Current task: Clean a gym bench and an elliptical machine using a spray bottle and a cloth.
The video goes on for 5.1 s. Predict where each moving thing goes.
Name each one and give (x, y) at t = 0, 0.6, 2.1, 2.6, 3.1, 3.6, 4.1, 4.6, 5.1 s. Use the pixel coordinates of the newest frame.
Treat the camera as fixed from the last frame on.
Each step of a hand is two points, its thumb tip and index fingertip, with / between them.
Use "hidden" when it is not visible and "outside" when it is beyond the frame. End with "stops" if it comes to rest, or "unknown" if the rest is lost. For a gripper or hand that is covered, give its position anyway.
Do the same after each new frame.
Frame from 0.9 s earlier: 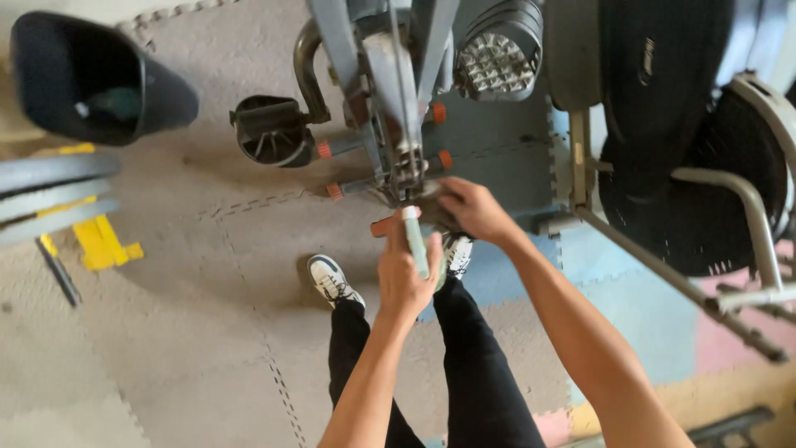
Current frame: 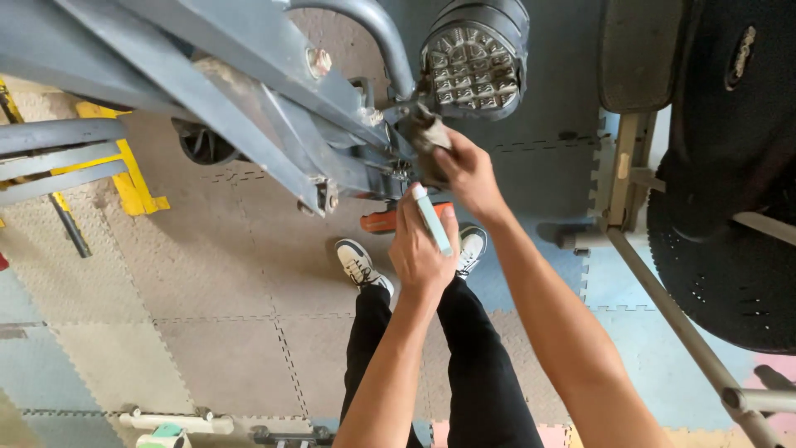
pale green spray bottle: (433, 224) (381, 232) (379, 251) (363, 260) (354, 267) (348, 275) (338, 269) (335, 265) (331, 260)
dirty gray-brown cloth: (427, 139) (383, 161) (378, 146) (361, 171) (387, 165) (361, 147) (311, 119) (325, 108) (361, 146)
left hand: (448, 208)/(416, 186) (390, 212)/(366, 192) (388, 235)/(373, 212) (371, 247)/(361, 226) (362, 253)/(352, 230) (354, 260)/(346, 238) (347, 252)/(336, 224) (344, 249)/(333, 225) (340, 244)/(330, 216)
right hand: (437, 155)/(432, 132) (387, 160)/(380, 146) (389, 156)/(378, 137) (369, 179)/(364, 171) (395, 171)/(391, 164) (379, 159)/(364, 145) (329, 113)/(312, 94) (348, 125)/(316, 101) (388, 161)/(357, 135)

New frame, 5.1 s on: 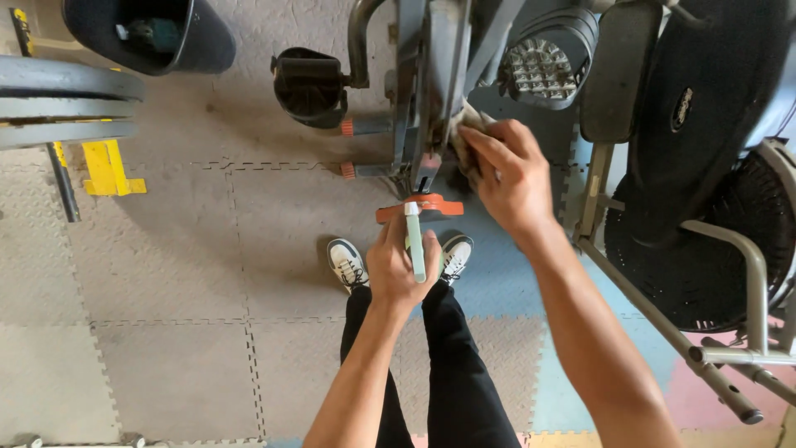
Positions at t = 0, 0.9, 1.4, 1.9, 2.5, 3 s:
pale green spray bottle: (417, 246) (419, 233) (420, 245) (406, 306) (417, 314) (420, 295)
dirty gray-brown cloth: (468, 137) (461, 85) (474, 112) (520, 251) (505, 299) (478, 254)
left hand: (427, 231)/(419, 204) (428, 228)/(427, 194) (428, 244)/(426, 213) (431, 305)/(425, 288) (442, 317)/(437, 297) (425, 296)/(432, 263)
right hand: (487, 153)/(472, 125) (474, 136)/(471, 111) (472, 153)/(455, 133) (538, 259)/(528, 242) (521, 299)/(514, 285) (489, 254)/(488, 243)

